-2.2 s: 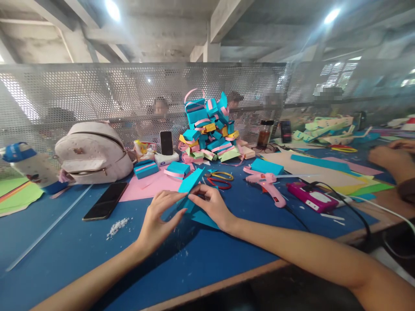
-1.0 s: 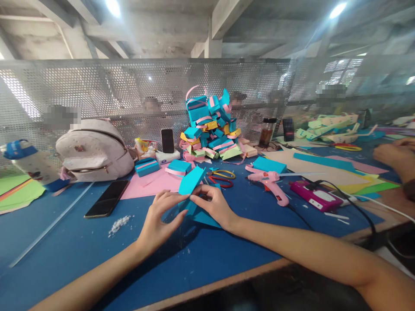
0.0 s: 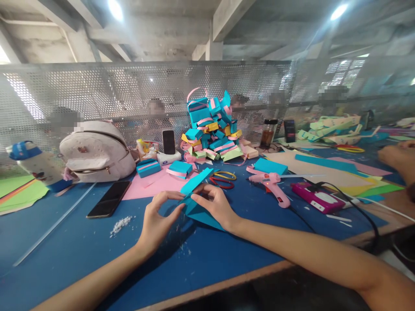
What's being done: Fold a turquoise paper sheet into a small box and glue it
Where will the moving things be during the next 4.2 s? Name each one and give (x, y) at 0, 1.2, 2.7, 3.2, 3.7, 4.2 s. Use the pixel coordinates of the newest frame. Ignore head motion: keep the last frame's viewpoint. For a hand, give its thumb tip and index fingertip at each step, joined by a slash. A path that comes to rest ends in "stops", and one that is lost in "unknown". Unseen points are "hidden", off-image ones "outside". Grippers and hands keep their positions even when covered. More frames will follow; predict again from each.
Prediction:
left hand: (184, 203)/(182, 201) (181, 201)/(181, 201) (187, 205)/(184, 206) (189, 204)/(184, 209) stops

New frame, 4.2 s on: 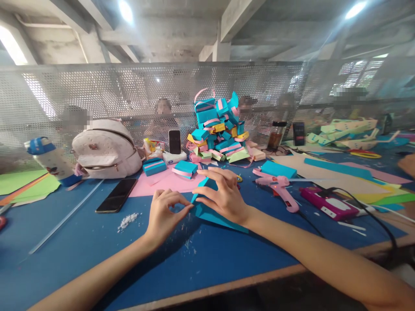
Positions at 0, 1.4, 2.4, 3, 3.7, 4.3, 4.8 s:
left hand: (194, 204)/(190, 208) (188, 201)/(188, 201) (189, 201)/(185, 198) (185, 198)/(184, 202) (189, 201)/(188, 202) stops
right hand: (198, 197)/(195, 191) (197, 197)/(198, 198) (199, 193)/(199, 195) (200, 193)/(199, 195) (197, 198)/(197, 199) stops

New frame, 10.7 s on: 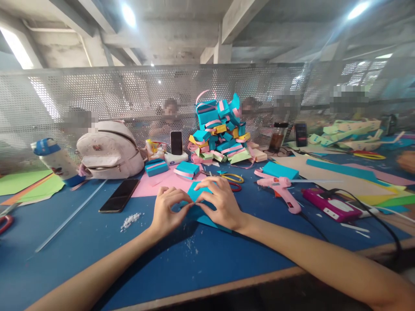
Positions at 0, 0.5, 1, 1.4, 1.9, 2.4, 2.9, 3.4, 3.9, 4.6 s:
turquoise folded paper sheet: (205, 206) (203, 203) (203, 203) (203, 203) (203, 203) (201, 201) (201, 199) (201, 199) (201, 199) (207, 195)
left hand: (194, 201)/(193, 205) (184, 192)/(184, 195) (194, 201)/(193, 203) (183, 194)/(184, 197) (191, 200)/(190, 201) (164, 186)/(165, 191) (145, 207)/(141, 209) (142, 207)/(140, 212) (140, 206)/(139, 210) (195, 186)/(201, 183)
right hand: (197, 202)/(199, 203) (201, 195)/(203, 197) (198, 200)/(201, 202) (201, 195)/(204, 198) (200, 198)/(202, 201) (201, 197)/(204, 199) (201, 195)/(203, 198) (201, 196)/(203, 199) (200, 195)/(203, 199) (211, 182)/(204, 174)

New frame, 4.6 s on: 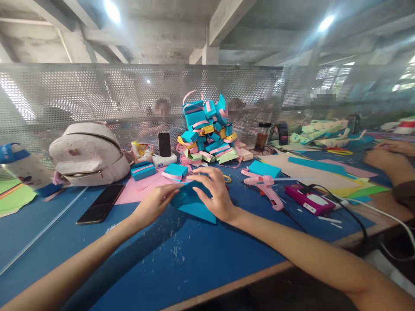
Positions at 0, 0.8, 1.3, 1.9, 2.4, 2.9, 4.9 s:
turquoise folded paper sheet: (193, 200) (179, 178) (163, 177) (168, 175) (173, 184) (167, 187) (174, 217)
left hand: (180, 191)/(187, 187) (159, 178)/(160, 185) unknown
right hand: (196, 186)/(188, 178) (188, 198)/(188, 183) (186, 200)/(186, 191) (188, 196)/(190, 198) (185, 201)/(188, 201) (182, 212)/(182, 206) (195, 186)/(189, 174)

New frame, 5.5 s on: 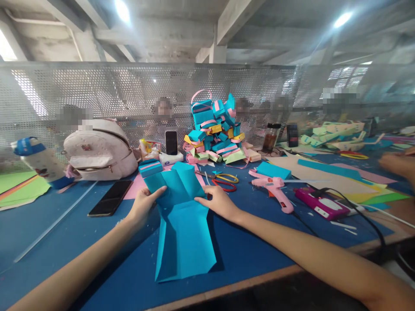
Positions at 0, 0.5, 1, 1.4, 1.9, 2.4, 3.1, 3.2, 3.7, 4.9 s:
turquoise folded paper sheet: (182, 218) (184, 220) (179, 224) (175, 228) (180, 221) (177, 224) (182, 219) (183, 219) (184, 221) (180, 229)
right hand: (194, 197)/(205, 201) (195, 199)/(196, 196) (192, 202)/(190, 198) (181, 202)/(181, 199) (178, 197)/(182, 194) (178, 199)/(178, 197) (175, 195)/(176, 195) (176, 195)/(176, 194) (175, 196)/(178, 190) (177, 208)/(173, 192)

